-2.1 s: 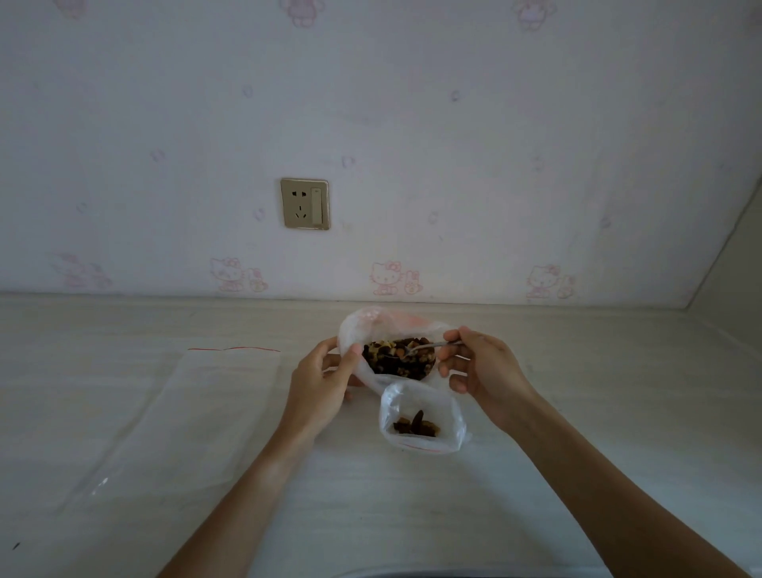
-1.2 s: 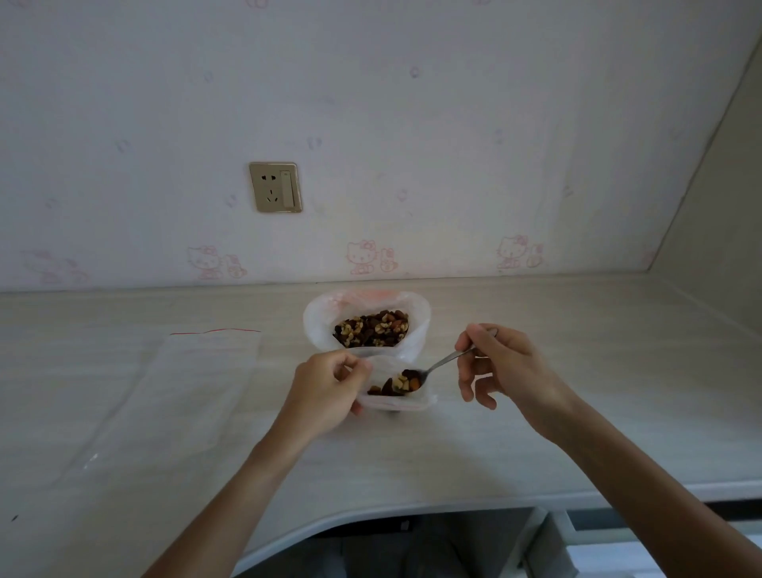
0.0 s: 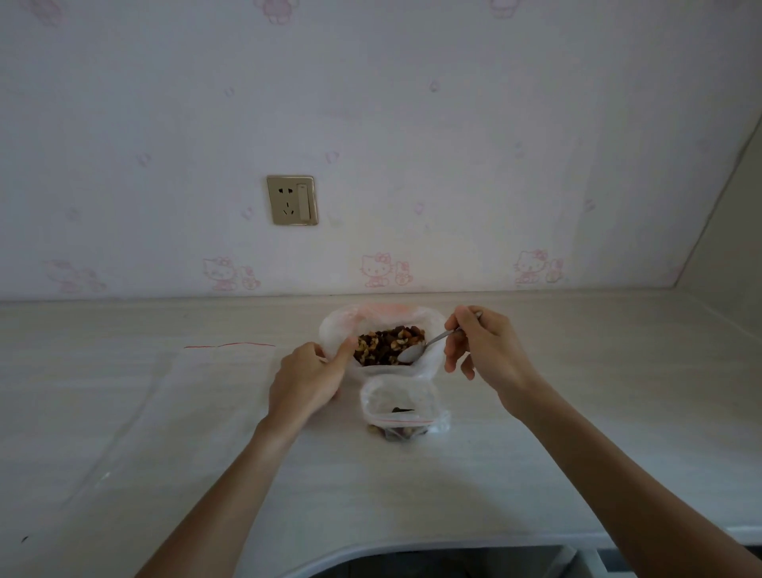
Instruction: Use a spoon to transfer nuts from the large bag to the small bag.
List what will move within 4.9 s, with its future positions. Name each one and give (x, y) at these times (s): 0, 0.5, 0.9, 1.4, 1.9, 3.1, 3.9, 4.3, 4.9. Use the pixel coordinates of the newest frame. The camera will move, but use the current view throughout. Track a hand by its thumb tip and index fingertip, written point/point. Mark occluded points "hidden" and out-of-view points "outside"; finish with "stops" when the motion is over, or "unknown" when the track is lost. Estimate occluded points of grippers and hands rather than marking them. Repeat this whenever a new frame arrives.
metal spoon: (437, 338) (417, 347) (414, 353) (409, 351) (429, 329) (448, 357) (407, 341) (408, 344) (413, 338)
left hand: (352, 333)/(335, 366) (355, 351)/(356, 345) (361, 352)/(363, 350) (356, 346)/(363, 350) (334, 333)/(321, 357) (358, 362)/(353, 397) (349, 324)/(345, 346) (347, 326)/(345, 345) (347, 329)/(324, 331)
right hand: (462, 311)/(447, 334) (436, 325)/(422, 343) (442, 334)/(425, 347) (436, 337)/(419, 346) (465, 312)/(447, 324) (487, 330)/(473, 352) (425, 307)/(416, 337) (420, 323)/(410, 341) (441, 312)/(425, 330)

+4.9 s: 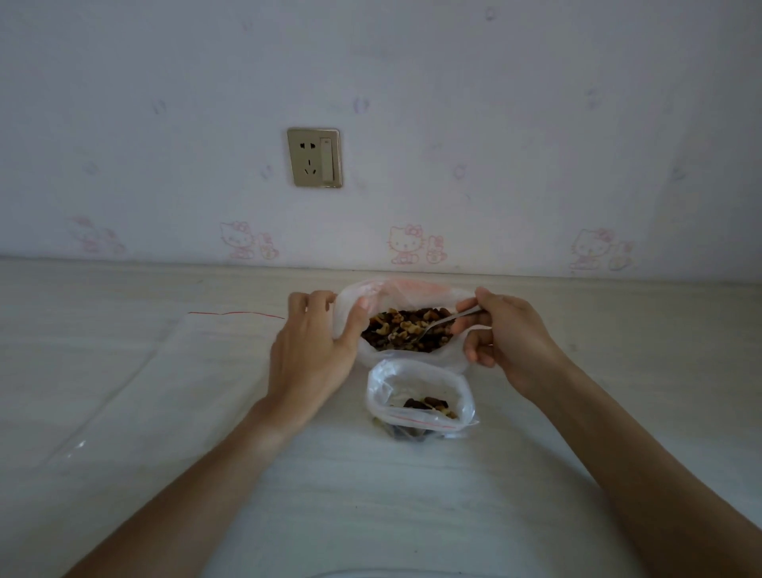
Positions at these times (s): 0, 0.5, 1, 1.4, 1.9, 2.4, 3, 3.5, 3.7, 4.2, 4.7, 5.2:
metal spoon: (443, 321) (462, 316) (460, 342) (455, 332) (465, 320) (439, 328) (442, 325) (461, 307) (466, 329) (471, 333) (458, 315) (446, 328)
left hand: (364, 303)/(339, 305) (377, 341)/(370, 374) (382, 366)/(379, 382) (382, 353)/(377, 380) (358, 315)/(339, 343) (369, 328)/(370, 326) (370, 309)/(370, 323) (362, 331)/(343, 365) (376, 343)/(369, 375) (382, 357)/(382, 370) (339, 312)/(323, 329) (367, 324)/(358, 339)
right hand: (480, 292)/(458, 312) (490, 276)/(475, 303) (478, 284)/(471, 324) (483, 274)/(469, 313) (491, 276)/(478, 307) (457, 299)/(441, 327) (483, 302)/(457, 318) (503, 270)/(477, 295) (497, 273)/(479, 311) (500, 251)/(488, 305) (502, 270)/(478, 302) (478, 284)/(459, 315)

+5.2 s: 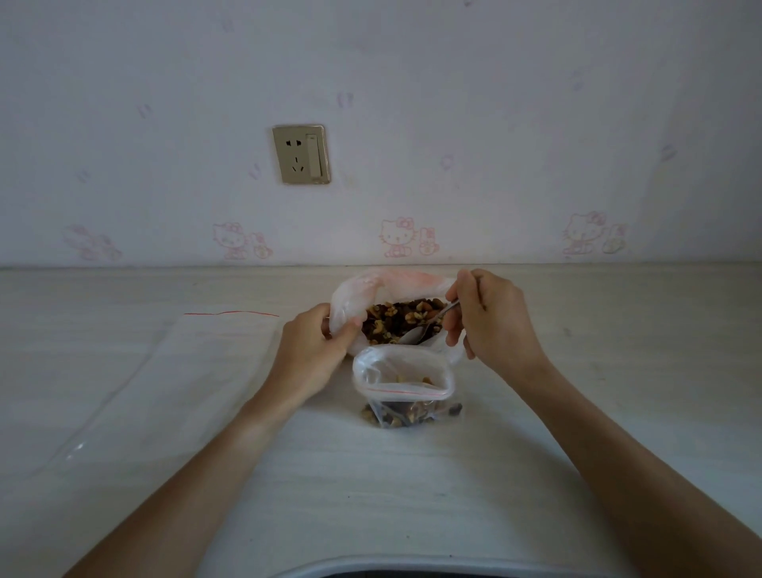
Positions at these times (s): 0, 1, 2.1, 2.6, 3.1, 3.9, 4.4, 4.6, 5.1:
metal spoon: (436, 317) (427, 311) (428, 338) (435, 303) (433, 313) (428, 313) (427, 302) (432, 295) (447, 306)
left hand: (358, 317)/(351, 332) (358, 306)/(359, 306) (366, 347)/(372, 357) (344, 319)/(346, 345) (371, 287)/(352, 306) (364, 269)/(377, 279) (368, 270)/(376, 279) (370, 269)/(372, 266) (367, 317)/(363, 319)
right hand: (466, 272)/(449, 304) (467, 285)/(445, 305) (446, 263)/(439, 314) (483, 249)/(460, 285) (445, 275)/(439, 307) (450, 298)/(429, 311) (462, 289)/(441, 297) (474, 281)/(451, 288) (481, 266)/(471, 283)

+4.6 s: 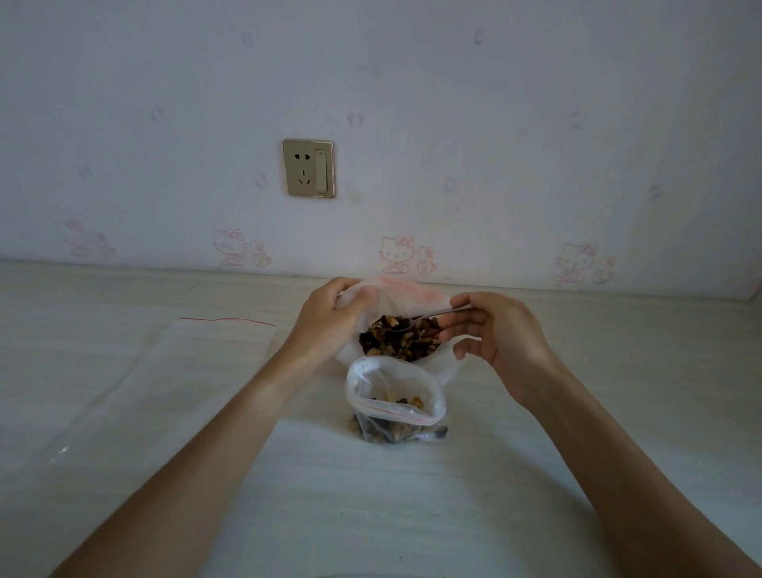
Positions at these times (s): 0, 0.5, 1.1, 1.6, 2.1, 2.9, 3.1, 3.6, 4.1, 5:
metal spoon: (431, 315) (447, 327) (451, 332) (439, 316) (430, 319) (438, 322) (434, 320) (425, 324) (441, 309) (450, 317)
left hand: (372, 285)/(373, 283) (368, 332)/(364, 334) (370, 353)/(365, 372) (376, 289)/(362, 266) (388, 283)/(391, 284) (391, 280)/(397, 280) (387, 279)/(394, 277) (387, 279)/(398, 275) (375, 282)/(379, 273) (370, 355)/(366, 377)
right hand: (472, 303)/(450, 308) (482, 289)/(471, 305) (472, 296)/(465, 317) (473, 295)/(458, 307) (448, 298)/(436, 313) (462, 311)/(444, 318) (468, 312)/(447, 315) (447, 315)/(425, 323) (484, 293)/(466, 300) (481, 267)/(472, 298)

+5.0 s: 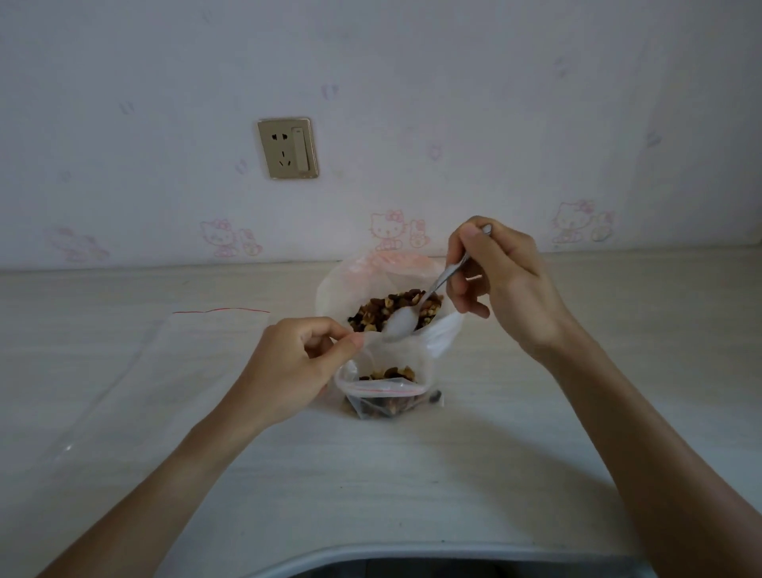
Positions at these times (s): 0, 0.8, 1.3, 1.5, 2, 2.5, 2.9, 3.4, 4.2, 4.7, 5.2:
metal spoon: (436, 285) (431, 299) (421, 304) (418, 304) (419, 298) (436, 284) (424, 303) (420, 296) (427, 298) (432, 295) (432, 293)
left hand: (360, 332)/(358, 354) (352, 302)/(334, 328) (344, 293)/(344, 313) (344, 291)/(345, 311) (345, 288)/(352, 300) (332, 307)/(316, 281) (350, 337)/(349, 363) (341, 335)/(343, 352) (391, 277)/(366, 267) (379, 237)/(383, 235) (389, 242)/(391, 256)
right hand: (464, 230)/(456, 263) (457, 261)/(444, 283) (441, 283)/(428, 301) (441, 284)/(426, 300) (456, 278)/(436, 292) (478, 242)/(460, 266) (448, 243)/(436, 283) (456, 230)/(440, 275) (449, 260)/(438, 285) (461, 259)/(448, 281) (455, 276)/(436, 290)

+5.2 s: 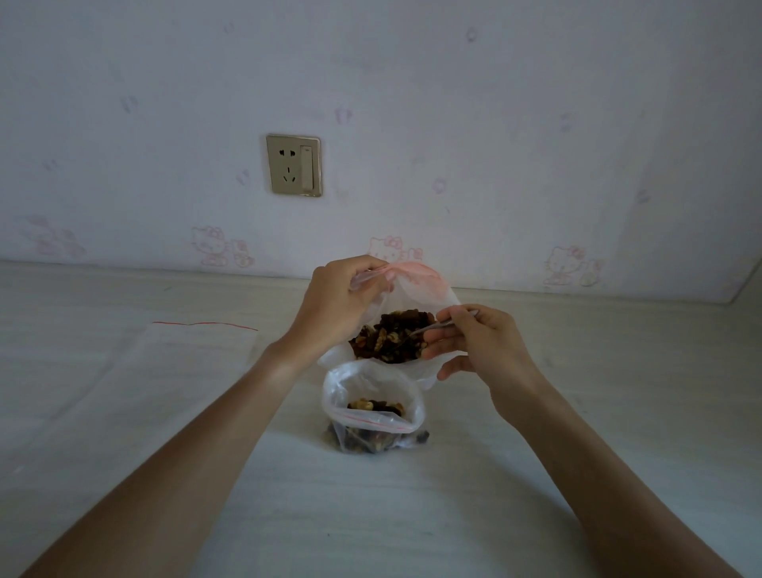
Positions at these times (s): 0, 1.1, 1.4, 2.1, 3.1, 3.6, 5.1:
metal spoon: (431, 327) (431, 308) (434, 330) (440, 347) (417, 331) (415, 332) (429, 328)
left hand: (393, 271)/(392, 285) (362, 274)/(361, 262) (342, 317)/(335, 335) (351, 360)/(347, 379) (339, 310)/(345, 319) (347, 308)/(356, 316) (340, 313)/(339, 316)
right hand: (455, 311)/(435, 323) (480, 291)/(457, 303) (475, 284)/(458, 309) (460, 282)/(453, 330) (447, 300)/(430, 322) (440, 303)/(426, 327) (473, 315)/(447, 326)

